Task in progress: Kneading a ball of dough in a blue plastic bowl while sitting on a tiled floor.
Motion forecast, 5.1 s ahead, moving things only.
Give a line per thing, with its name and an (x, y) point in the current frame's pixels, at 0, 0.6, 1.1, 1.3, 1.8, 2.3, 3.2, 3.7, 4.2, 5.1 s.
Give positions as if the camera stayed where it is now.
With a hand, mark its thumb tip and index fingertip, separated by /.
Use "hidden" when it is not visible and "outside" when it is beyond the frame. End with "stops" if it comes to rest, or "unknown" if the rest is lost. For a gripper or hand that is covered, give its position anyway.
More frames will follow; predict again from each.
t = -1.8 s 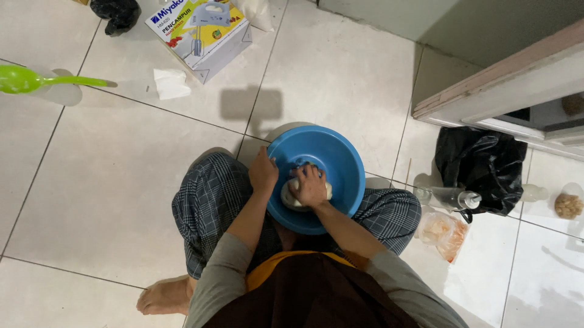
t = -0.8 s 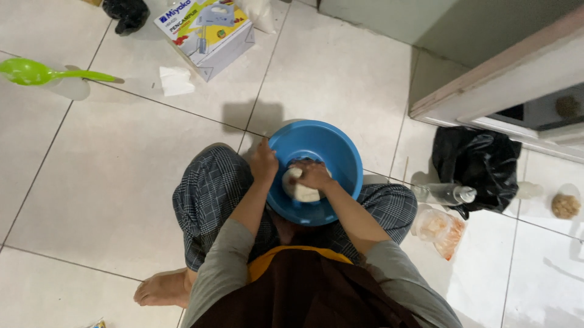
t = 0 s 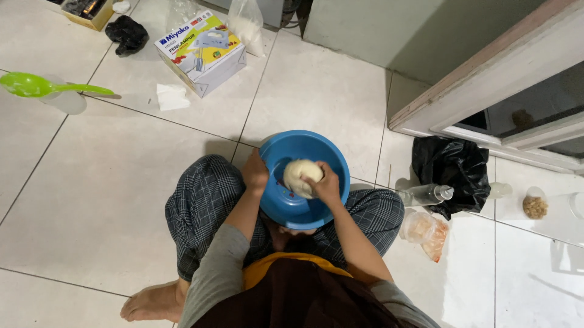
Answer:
ball of white dough: (302, 177) (298, 178) (290, 195) (289, 194) (286, 187) (288, 173) (291, 184) (294, 193) (293, 181) (289, 197)
right hand: (303, 180)/(313, 166) (303, 179)/(316, 167) (278, 188)/(276, 182) (275, 190)/(272, 181) (272, 174)/(274, 170) (287, 150)/(285, 156) (288, 163)/(287, 161) (287, 193)/(302, 184) (295, 197)/(301, 172) (277, 183)/(281, 178)

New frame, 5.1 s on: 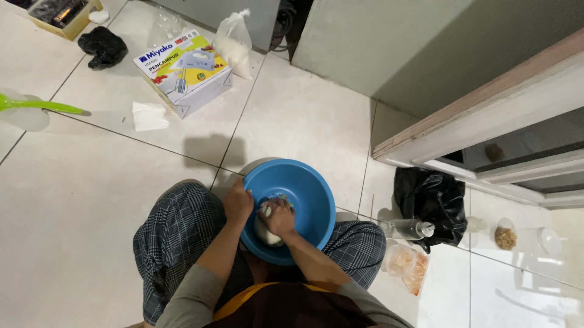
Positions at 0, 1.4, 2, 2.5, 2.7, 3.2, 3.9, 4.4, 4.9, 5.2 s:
ball of white dough: (270, 227) (275, 210) (279, 221) (293, 194) (292, 201) (287, 221) (285, 239) (286, 214) (287, 209) (286, 219)
right hand: (259, 212)/(263, 206) (281, 181)/(279, 187) (272, 219)/(280, 201) (293, 203)/(301, 195) (286, 227)/(286, 216) (288, 177)/(288, 175) (275, 241)/(284, 233) (268, 196)/(275, 188) (279, 177)/(279, 180) (272, 202)/(276, 191)

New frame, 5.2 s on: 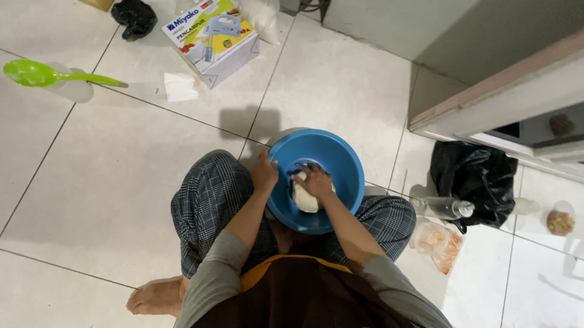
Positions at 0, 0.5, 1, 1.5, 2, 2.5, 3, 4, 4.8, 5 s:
ball of white dough: (308, 193) (306, 210) (315, 169) (308, 187) (305, 198) (308, 201) (310, 183) (321, 176) (308, 191) (310, 193)
right hand: (294, 176)/(298, 166) (301, 217)/(306, 199) (311, 188)/(315, 173) (321, 161)/(322, 159) (304, 178)/(309, 181) (298, 204)/(303, 187) (304, 154)/(308, 154) (322, 181)/(339, 169) (290, 188)/(296, 169) (285, 190)/(294, 178)

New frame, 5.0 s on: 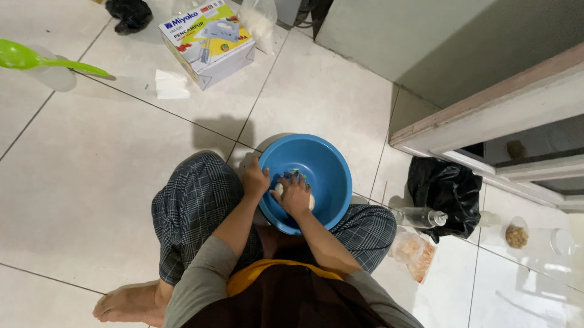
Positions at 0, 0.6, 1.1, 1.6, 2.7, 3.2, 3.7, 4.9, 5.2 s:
ball of white dough: (295, 197) (294, 188) (295, 182) (297, 182) (296, 188) (290, 187) (285, 189) (297, 185) (301, 180)
right hand: (270, 192)/(279, 181) (277, 177)/(284, 172) (286, 164)/(289, 164) (286, 163)/(289, 160) (304, 186)/(312, 183) (296, 198)/(305, 188) (274, 185)/(280, 178) (299, 170)/(301, 172) (299, 187)/(301, 177)

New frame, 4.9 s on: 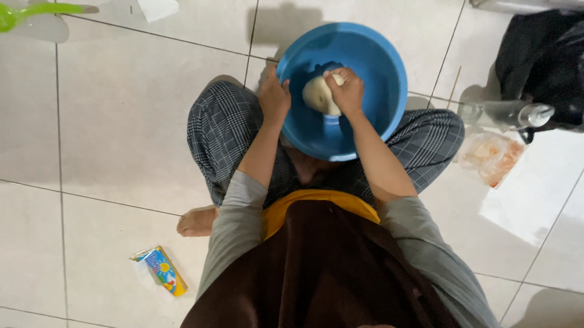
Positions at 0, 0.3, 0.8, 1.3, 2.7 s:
ball of white dough: (325, 94) (326, 90) (315, 98) (317, 91) (311, 103)
blue plastic bowl: (340, 91) (342, 76) (334, 81) (336, 90) (336, 101)
left hand: (286, 79)/(272, 66) (284, 75)/(277, 59) (278, 83)/(270, 62) (282, 86)/(273, 65) (282, 89)/(273, 80)
right hand: (325, 73)/(329, 75) (325, 100)/(326, 86) (329, 100)/(320, 91) (326, 75)/(334, 65) (291, 113)/(295, 115)

